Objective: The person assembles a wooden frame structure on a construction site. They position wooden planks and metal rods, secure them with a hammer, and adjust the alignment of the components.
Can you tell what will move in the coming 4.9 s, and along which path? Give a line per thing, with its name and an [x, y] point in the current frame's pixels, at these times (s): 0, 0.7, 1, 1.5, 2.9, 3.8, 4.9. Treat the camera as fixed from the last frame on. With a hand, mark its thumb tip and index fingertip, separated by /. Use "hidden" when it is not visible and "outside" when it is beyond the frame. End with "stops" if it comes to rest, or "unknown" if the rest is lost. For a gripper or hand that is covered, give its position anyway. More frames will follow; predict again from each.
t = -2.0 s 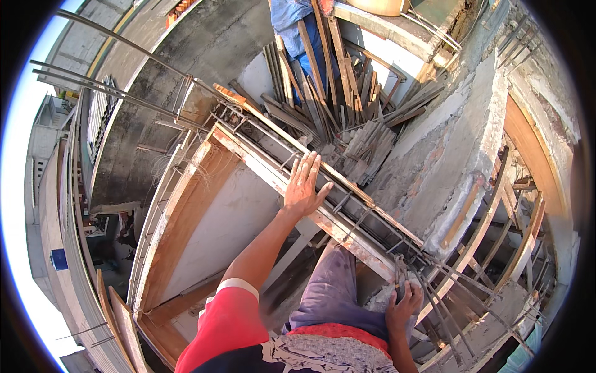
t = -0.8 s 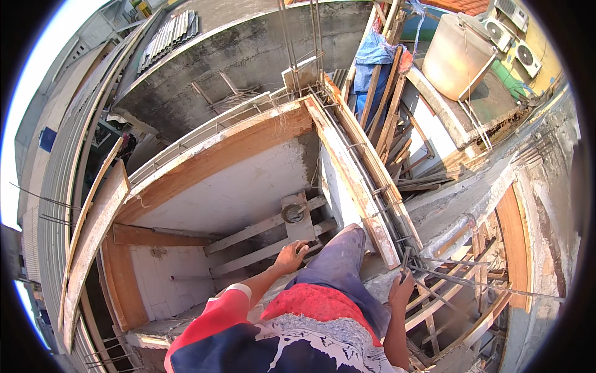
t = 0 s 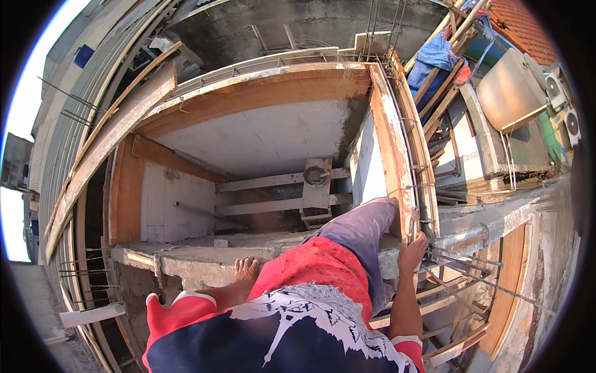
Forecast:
metal pincers: [413, 228] [410, 229] [416, 230] [419, 233] [408, 231] [403, 249] [394, 258]
left hand: [263, 273]/[261, 257] [260, 280]/[254, 260] [273, 287]/[260, 264] [271, 287]/[259, 264] [260, 244]/[259, 233] [365, 163]/[365, 155] [404, 124]/[394, 125]
right hand: [406, 237]/[422, 233] [405, 234]/[420, 232] [407, 236]/[423, 235] [407, 237]/[425, 236] [403, 237]/[418, 235] [393, 252]/[407, 259] [387, 259]/[401, 266]

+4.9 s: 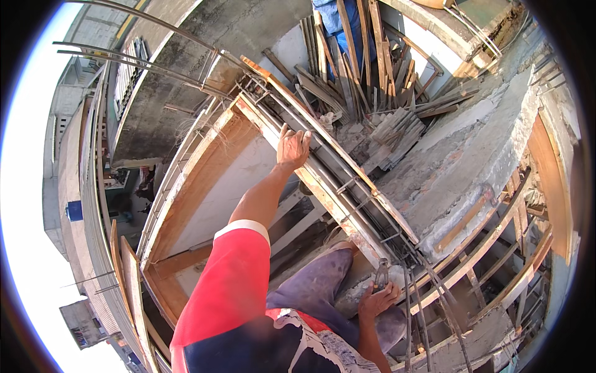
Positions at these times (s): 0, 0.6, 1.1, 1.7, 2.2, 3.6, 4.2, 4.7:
metal pincers: [381, 277] [382, 282] [382, 281] [386, 282] [388, 273] [368, 183] [463, 198] [440, 287]
right hand: [373, 282]/[392, 282] [372, 286]/[393, 285] [374, 288]/[392, 286] [377, 289]/[395, 283] [378, 285]/[391, 278] [362, 200]/[380, 187] [472, 213]/[482, 208] [436, 301]/[454, 295]

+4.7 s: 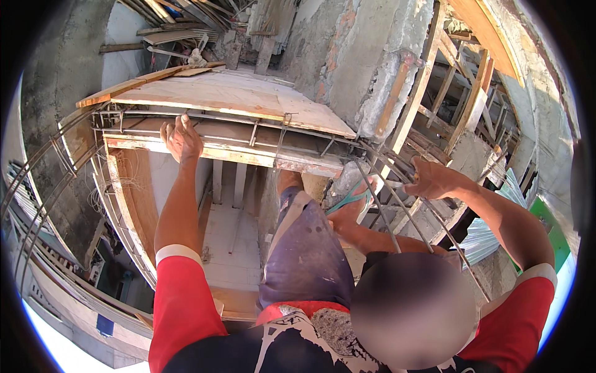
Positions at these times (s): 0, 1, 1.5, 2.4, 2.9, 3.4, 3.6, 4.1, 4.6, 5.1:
metal pincers: [402, 170] [404, 164] [402, 160] [407, 160] [399, 142] [342, 186] [275, 364] outside outside outside
left hand: [186, 115]/[184, 117] [189, 112]/[187, 115] [190, 110]/[189, 112] [196, 111]/[193, 115] [229, 280]/[225, 271] [269, 351]/[267, 335] outside/[274, 370] outside outside/[324, 372] outside/[338, 372]
right hand: [406, 187]/[419, 169] [407, 179]/[416, 166] [410, 177]/[420, 161] [411, 178]/[420, 163] [405, 160]/[413, 151] [369, 219]/[365, 182] outside/[282, 368] [454, 350]/[462, 333] [517, 253]/[515, 245] outside

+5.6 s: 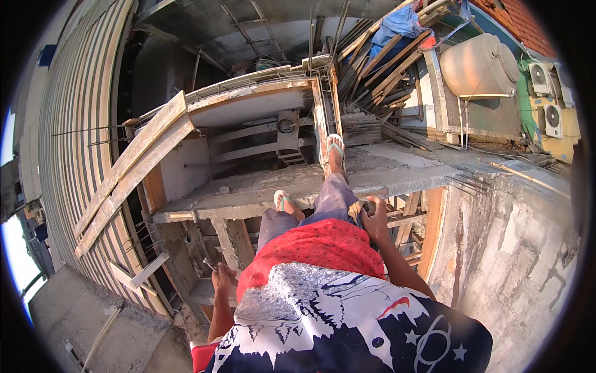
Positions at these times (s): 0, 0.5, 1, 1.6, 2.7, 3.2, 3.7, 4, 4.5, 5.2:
metal pincers: [216, 270] [220, 249] [244, 253] [224, 247] [168, 169] [185, 196] [174, 227] [171, 229] [153, 227] [208, 208]
left hand: [219, 262]/[226, 267] [221, 240]/[229, 246] [246, 248]/[252, 254] [229, 240]/[233, 248] [179, 171]/[175, 177] [193, 196]/[193, 206] [180, 226]/[182, 234] [177, 228]/[180, 234] [158, 226]/[161, 233] [216, 206]/[215, 213]
right hand: [363, 209]/[366, 203] [381, 219]/[382, 210] [378, 213]/[378, 200] [356, 224]/[356, 214] [357, 254]/[361, 252] [366, 252]/[366, 251] [371, 247]/[373, 245] [373, 245]/[374, 244] stops

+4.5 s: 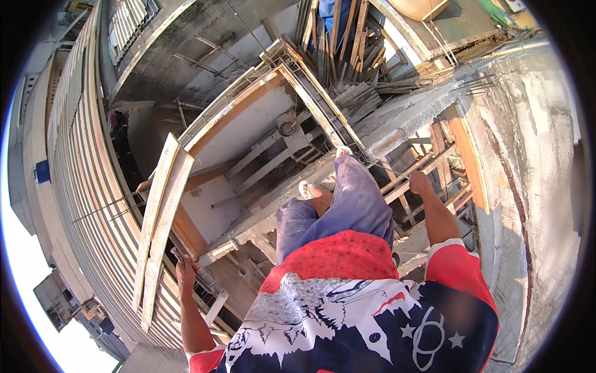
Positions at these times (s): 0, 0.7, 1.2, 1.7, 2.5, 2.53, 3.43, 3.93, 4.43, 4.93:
metal pincers: [181, 258] [218, 212] [245, 229] [229, 217] [311, 171] [313, 171] [420, 187] [425, 186] [431, 183] [430, 180]
left hand: [185, 255]/[192, 263] [225, 205]/[228, 215] [251, 224]/[257, 234] [235, 207]/[241, 219] [313, 158]/[324, 171] [317, 157]/[329, 171] [283, 194]/[283, 200] [282, 197]/[283, 201] [282, 178]/[281, 182] [274, 175]/[272, 177]
right hand: [410, 182]/[411, 181] [406, 186]/[409, 184] [406, 191]/[408, 190] [406, 189]/[408, 188] [352, 197]/[357, 177] [345, 202]/[350, 180] [415, 193]/[421, 193] [419, 187]/[419, 187] [425, 186]/[424, 185] [423, 183]/[423, 182]

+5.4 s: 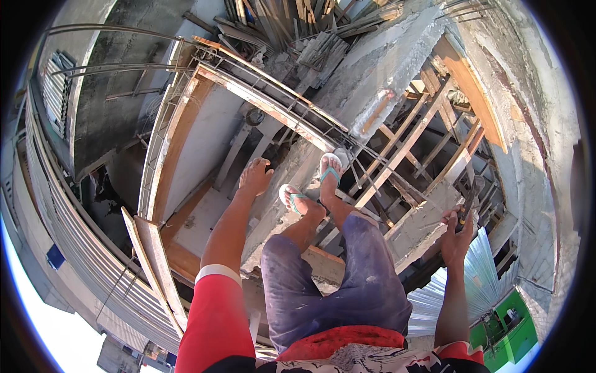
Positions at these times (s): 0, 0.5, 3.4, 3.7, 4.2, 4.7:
metal pincers: [466, 208] [481, 243] [414, 261] [351, 93] [414, 75] [422, 77]
left hand: [272, 173]/[267, 164] [283, 125]/[299, 103] [282, 98]/[280, 111] [280, 97]/[278, 112] [277, 103]/[274, 118] [280, 117]/[268, 110]
right hand: [456, 213]/[455, 208] [460, 234]/[461, 231] [441, 258]/[438, 246] [355, 70]/[355, 75] [406, 78]/[416, 83] [410, 81]/[424, 85]

